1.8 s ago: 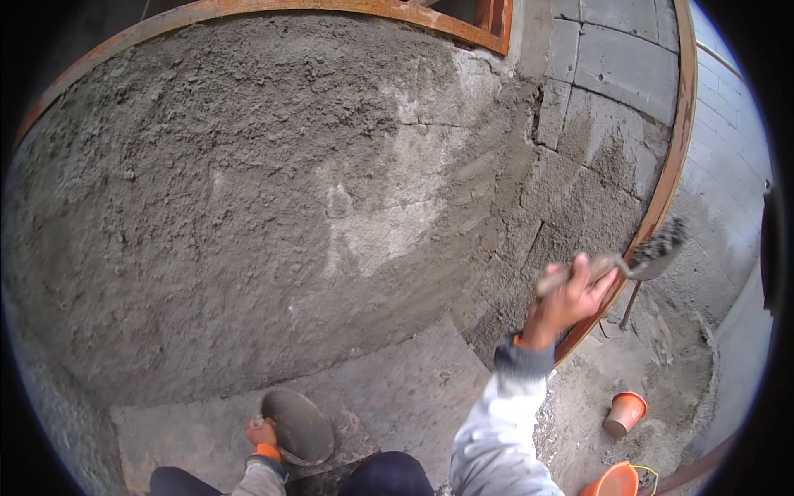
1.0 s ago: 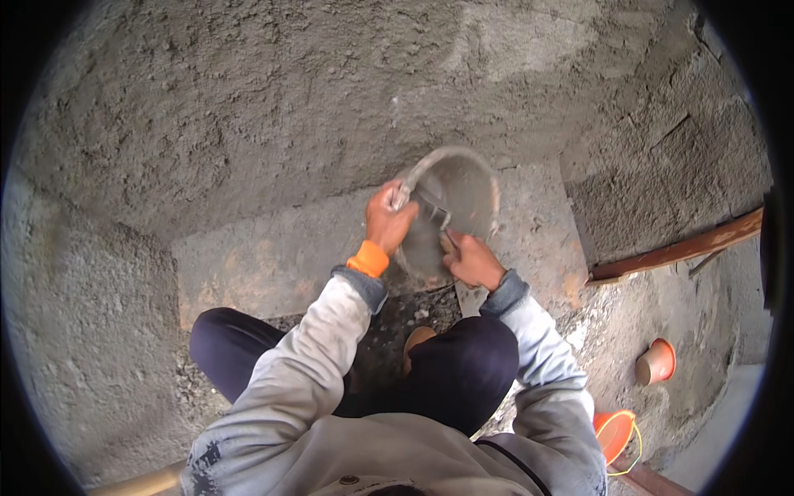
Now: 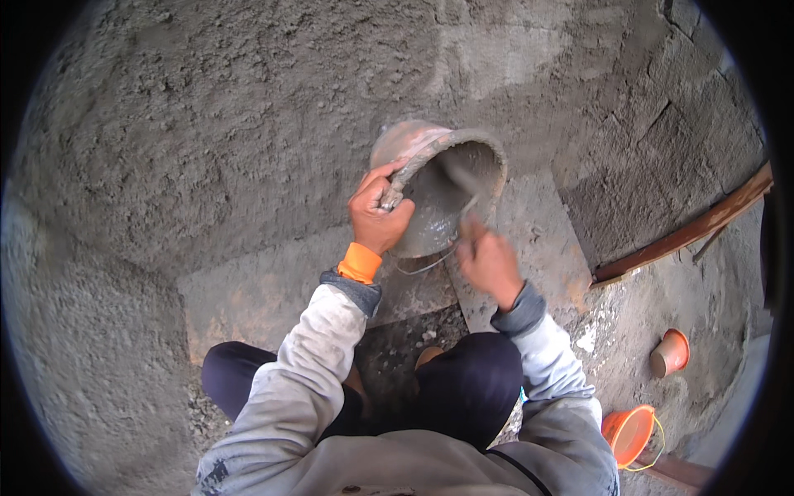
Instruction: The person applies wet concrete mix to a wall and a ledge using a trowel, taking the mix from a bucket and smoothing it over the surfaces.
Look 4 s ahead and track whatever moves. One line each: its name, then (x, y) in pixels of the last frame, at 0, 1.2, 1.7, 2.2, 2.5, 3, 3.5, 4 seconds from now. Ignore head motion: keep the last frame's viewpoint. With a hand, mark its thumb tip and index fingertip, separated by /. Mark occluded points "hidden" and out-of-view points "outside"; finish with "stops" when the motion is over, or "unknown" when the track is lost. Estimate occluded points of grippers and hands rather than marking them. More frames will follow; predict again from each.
cement-coated bucket: (439, 187) (388, 235) (392, 251) (432, 244) (465, 204) (388, 269) (364, 275) (212, 272)
wooden-handled trowel: (468, 192) (714, 159) (510, 45) (486, 268) (459, 270) (603, 178) outside (446, 282)
left hand: (401, 197)/(388, 201) (357, 239)/(350, 232) (366, 249)/(355, 242) (421, 237)/(414, 231) (425, 210)/(408, 218) (347, 262)/(351, 265) (334, 271)/(330, 274) (192, 282)/(175, 281)
right hand: (466, 251)/(468, 233) (693, 170)/(701, 150) (507, 90)/(503, 61) (499, 281)/(490, 276) (506, 284)/(469, 282) (623, 241)/(604, 197) (538, 22)/outside (458, 309)/(454, 303)

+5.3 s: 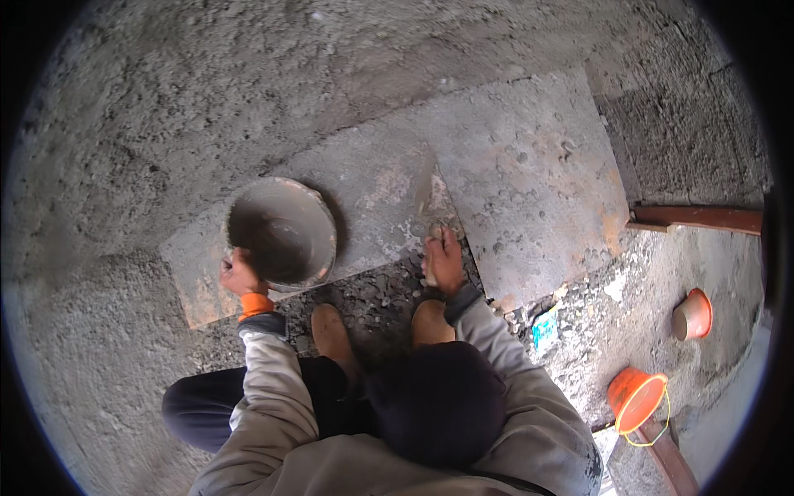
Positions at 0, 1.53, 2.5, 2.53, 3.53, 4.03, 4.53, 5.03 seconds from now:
cement-coated bucket: (280, 233) (288, 223) (291, 222) (291, 223) (292, 224) stops
wooden-handled trowel: (438, 219) (470, 192) (554, 148) (559, 160) (573, 123) (590, 157) (566, 129) (538, 111)
left hand: (241, 248)/(242, 258) (245, 230)/(245, 233) (248, 222)/(247, 227) (249, 222)/(247, 227) (249, 221)/(248, 222) (253, 221)/(250, 223) stops
right hand: (431, 238)/(430, 234) (473, 194)/(467, 190) (548, 156)/(544, 153) (550, 162)/(546, 158) (568, 129)/(563, 129) (586, 154)/(580, 153) (564, 133)/(561, 131) (526, 115)/(522, 114)

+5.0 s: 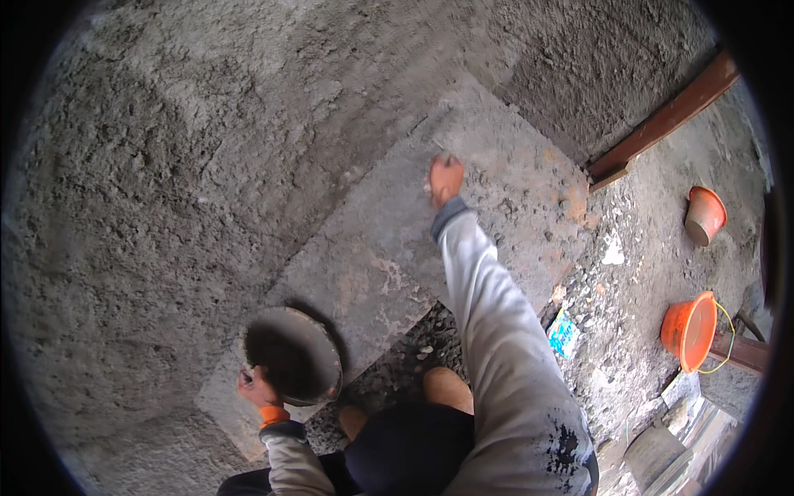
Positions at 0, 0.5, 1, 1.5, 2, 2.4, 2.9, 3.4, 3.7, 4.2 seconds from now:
wooden-handled trowel: (443, 148) (508, 174) (513, 175) (483, 166) (448, 204) (506, 234) (520, 261) (512, 315) (546, 285) (588, 260)
right hand: (434, 159)/(431, 159) (499, 173)/(494, 175) (502, 173)/(508, 174) (476, 170)/(484, 168) (446, 223)/(448, 217) (498, 255)/(498, 247) (517, 294)/(517, 282) (524, 331)/(523, 313) (552, 325)/(553, 307) (588, 290)/(592, 273)

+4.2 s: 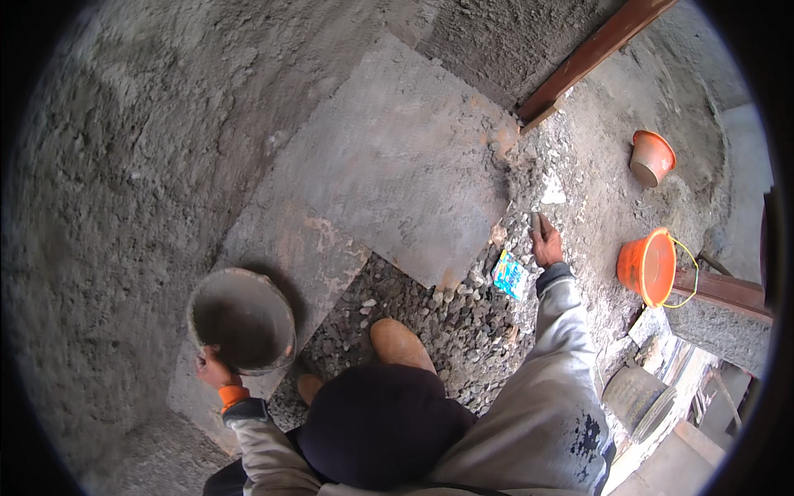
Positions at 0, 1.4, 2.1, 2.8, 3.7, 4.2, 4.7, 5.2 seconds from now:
cement-coated bucket: (242, 322) (240, 322) (241, 323) (248, 313) (230, 348) (201, 387) (236, 372) (231, 326)
wooden-handled trowel: (527, 198) (426, 86) (468, 125) (487, 177) (497, 185) (434, 78) (405, 69) (301, 210)
left hand: (210, 346)/(210, 346) (209, 348)/(209, 347) (209, 344)/(210, 343) (218, 338)/(217, 338) (211, 371)/(213, 373) (193, 423)/(198, 433) (214, 388)/(210, 389) (212, 331)/(198, 332)
right hand: (531, 227)/(534, 212) (419, 98)/(418, 97) (471, 135)/(464, 136) (470, 177)/(472, 174) (482, 206)/(495, 198) (435, 120)/(436, 108) (412, 103)/(415, 88) (335, 233)/(317, 214)

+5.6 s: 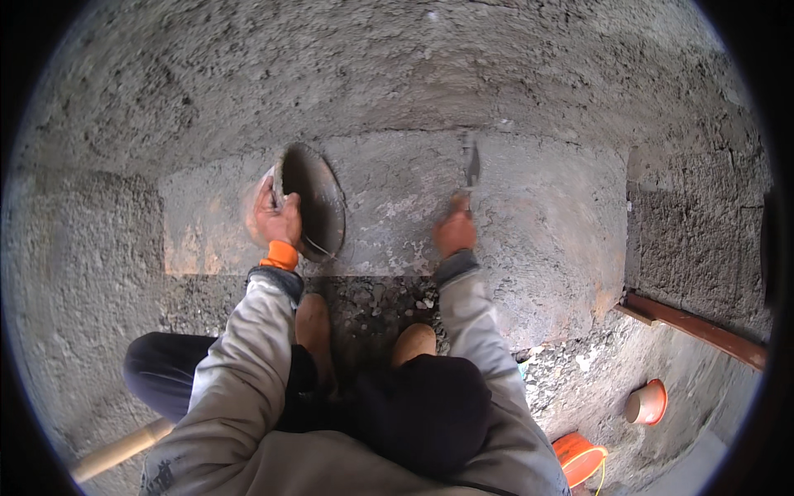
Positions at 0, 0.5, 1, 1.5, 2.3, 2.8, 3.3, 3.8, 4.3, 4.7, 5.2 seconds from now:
cement-coated bucket: (303, 202) (233, 208) (250, 222) (277, 203) (233, 231) (192, 264) (193, 260) (193, 251) (189, 275) (181, 263) (187, 279)
wooden-handled trowel: (469, 175) (488, 188) (447, 178) (337, 203) (471, 175) (388, 176) (359, 153) (222, 221) (319, 160) (242, 176) (294, 194)
left hand: (292, 196)/(275, 181) (194, 197)/(192, 204) (252, 190)/(238, 187) (287, 184)/(271, 175) (200, 247)/(199, 246) (169, 287)/(169, 288) (171, 276)/(171, 274) (176, 265)/(172, 260) (174, 304)/(173, 306) (170, 285)/(167, 282) (177, 310)/(177, 311)
right hand: (447, 222)/(462, 200) (505, 222)/(515, 213) (449, 193)/(453, 182) (367, 237)/(369, 223) (441, 210)/(468, 194) (407, 217)/(409, 201) (373, 161)/(384, 150) (259, 232)/(251, 209) (331, 165)/(340, 154) (264, 188)/(264, 172) (300, 191)/(306, 176)

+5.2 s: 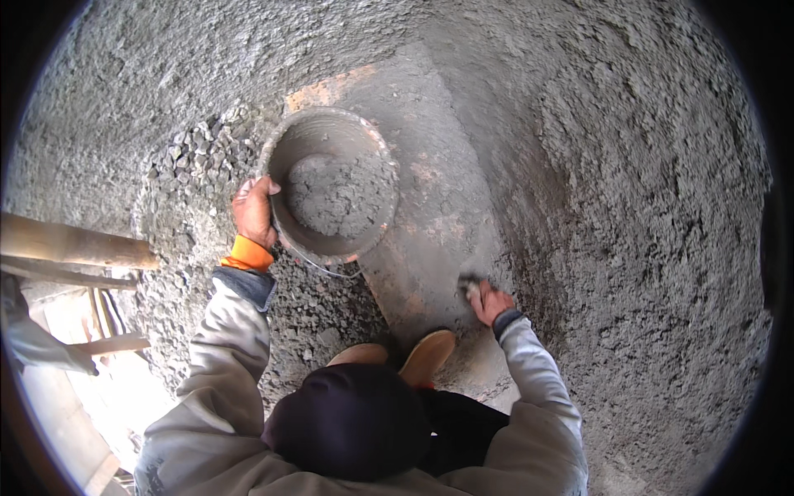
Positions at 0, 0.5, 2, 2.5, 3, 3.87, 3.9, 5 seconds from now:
cement-coated bucket: (330, 185) (337, 186) (305, 163) (314, 155) (312, 159) (305, 163) (306, 162) (317, 160)
wooden-handled trowel: (465, 273) (465, 167) (433, 116) (380, 116) (403, 94) (391, 77) (395, 73) (458, 152)
left hand: (271, 180)/(270, 182) (288, 176)/(289, 179) (254, 170)/(252, 174) (247, 142)/(260, 144) (246, 152)/(258, 153) (241, 159)/(254, 163) (240, 160)/(253, 162) (265, 152)/(268, 159)
right hand: (475, 289)/(485, 281) (477, 204)/(492, 204) (446, 141)/(457, 143) (430, 170)/(435, 149) (412, 109)/(422, 115) (403, 89)/(392, 97) (403, 87)/(393, 95) (464, 192)/(475, 188)

